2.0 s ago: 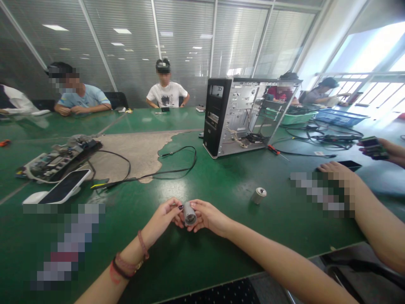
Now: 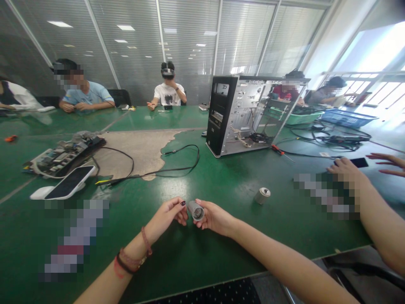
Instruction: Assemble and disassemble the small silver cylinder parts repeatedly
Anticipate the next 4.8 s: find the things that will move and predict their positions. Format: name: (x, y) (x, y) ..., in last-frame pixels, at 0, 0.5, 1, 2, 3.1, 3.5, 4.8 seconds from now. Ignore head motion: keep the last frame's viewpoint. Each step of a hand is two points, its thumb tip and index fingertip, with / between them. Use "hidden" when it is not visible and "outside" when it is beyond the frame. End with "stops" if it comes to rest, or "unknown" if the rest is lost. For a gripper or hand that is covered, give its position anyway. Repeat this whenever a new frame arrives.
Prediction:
small silver cylinder: (196, 211) (198, 208) (193, 211) (190, 211) (191, 210) (191, 210) (247, 171)
tiny metal screw: hidden hidden hidden (191, 205) (200, 211) stops
left hand: (189, 203)/(186, 211) (188, 204)/(186, 211) (192, 210)/(191, 208) (182, 207)/(187, 207) (177, 205)/(181, 205) stops
right hand: (196, 200)/(191, 213) (198, 198)/(194, 207) (192, 217)/(192, 202) (194, 204)/(191, 203) (202, 211)/(200, 212) (202, 213)/(199, 211) (244, 172)/(249, 166)

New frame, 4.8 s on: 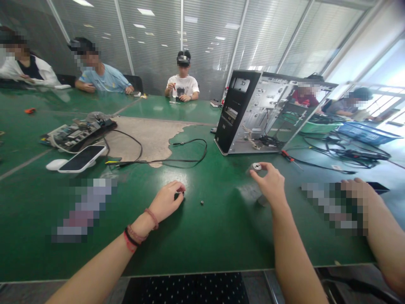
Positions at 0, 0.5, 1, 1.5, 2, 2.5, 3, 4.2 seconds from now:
small silver cylinder: (255, 171) (261, 181) stops
small silver cylinder: (263, 199) (263, 199) (263, 199) (263, 199) (263, 199) (263, 199) (262, 198) (200, 193)
tiny metal screw: (202, 203) (202, 203) (202, 201) (267, 165) (262, 176) hidden hidden hidden
right hand: (252, 171)/(257, 166) (256, 173)/(261, 167) (202, 206)/(202, 202) (268, 167)/(268, 165) (264, 177)/(265, 178) (272, 185)/(277, 180) (257, 201)/(261, 191) (202, 186)/(195, 191)

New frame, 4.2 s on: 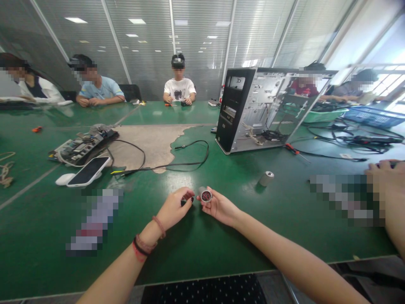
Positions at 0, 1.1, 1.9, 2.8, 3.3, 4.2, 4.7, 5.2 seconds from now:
small silver cylinder: (205, 196) (199, 200) stops
left hand: (191, 199)/(196, 199) (199, 209)/(199, 198) (195, 202)/(198, 194) (198, 210)/(202, 197) (197, 210)/(202, 198) (197, 207)/(198, 196) (193, 210)/(197, 198) (185, 204)/(193, 198)
right hand: (207, 188)/(201, 194) (199, 209)/(200, 189) (202, 207)/(201, 194) (203, 206)/(200, 197) (204, 203)/(200, 201) (205, 203)/(202, 202) (206, 210)/(201, 198) (195, 210)/(195, 196)

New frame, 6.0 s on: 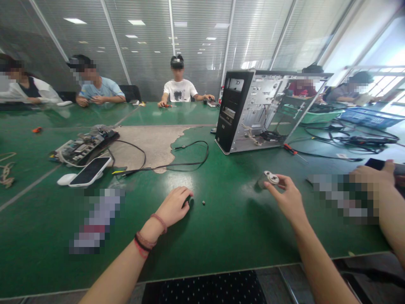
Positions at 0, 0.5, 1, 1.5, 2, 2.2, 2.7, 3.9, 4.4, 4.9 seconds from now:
small silver cylinder: (265, 178) (265, 178) (265, 178) (265, 178) (265, 178) (265, 178) (264, 178) (204, 199) (209, 199) (208, 201)
small silver cylinder: (271, 182) (274, 190) stops
tiny metal screw: (204, 203) (204, 203) (205, 202) (278, 184) (276, 184) hidden hidden hidden hidden hidden
left hand: (186, 202)/(194, 199) (187, 203)/(193, 199) (187, 203)/(194, 199) (188, 203)/(195, 198) (188, 202)/(195, 197) (188, 203)/(195, 198) (189, 204)/(195, 199) (196, 206)/(201, 203) (197, 204)/(201, 205) (198, 203)/(201, 204)
right hand: (267, 184)/(272, 178) (265, 186)/(283, 172) (206, 202)/(206, 202) (282, 186)/(281, 185) (279, 186)/(279, 186) (272, 183)/(275, 176) (263, 177)/(266, 174) (207, 202)/(206, 191) (209, 191)/(205, 193) (208, 193)/(202, 199)

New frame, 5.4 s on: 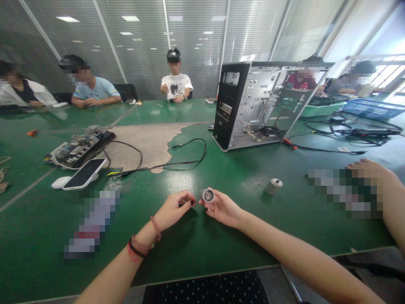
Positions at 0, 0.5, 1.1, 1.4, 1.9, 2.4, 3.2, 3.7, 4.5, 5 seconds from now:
small silver cylinder: (208, 197) (209, 195) (199, 205) (200, 205) (198, 202) (196, 205) (194, 207) (194, 207) (194, 201) (195, 202)
left hand: (195, 202)/(198, 204) (194, 202)/(197, 204) (196, 202)/(198, 200) (199, 211)/(201, 200) (198, 210)/(200, 199) (197, 209)/(199, 200) (195, 214)/(198, 203) (195, 213)/(198, 205) (194, 208)/(196, 197) (181, 203)/(190, 192)
right hand: (208, 189)/(202, 195) (209, 188)/(203, 194) (202, 203)/(205, 194) (201, 206)/(202, 196) (199, 210)/(202, 194) (199, 213)/(200, 194) (204, 205)/(200, 203) (205, 202)/(202, 201) (205, 206)/(202, 206) (203, 203)/(200, 193)

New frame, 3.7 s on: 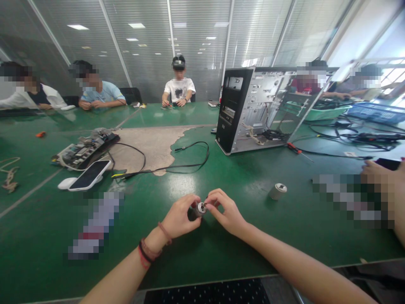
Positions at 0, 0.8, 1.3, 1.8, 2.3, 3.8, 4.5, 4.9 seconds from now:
small silver cylinder: (197, 210) (198, 205) (198, 206) (198, 204) (263, 168) (268, 178) stops
tiny metal screw: (204, 206) (205, 208) (205, 209) (206, 209) (206, 209) (277, 162) (269, 171) hidden
left hand: (198, 217)/(202, 208) (197, 212)/(199, 201) (184, 206)/(193, 195) (183, 204)/(193, 197) (183, 203)/(192, 198) (186, 202)/(193, 202) stops
right hand: (208, 206)/(206, 205) (208, 210)/(205, 209) (206, 207)/(203, 196) (195, 213)/(195, 199) (261, 169)/(264, 165) (277, 163)/(277, 165) (272, 173)/(270, 173) (283, 169)/(280, 169)

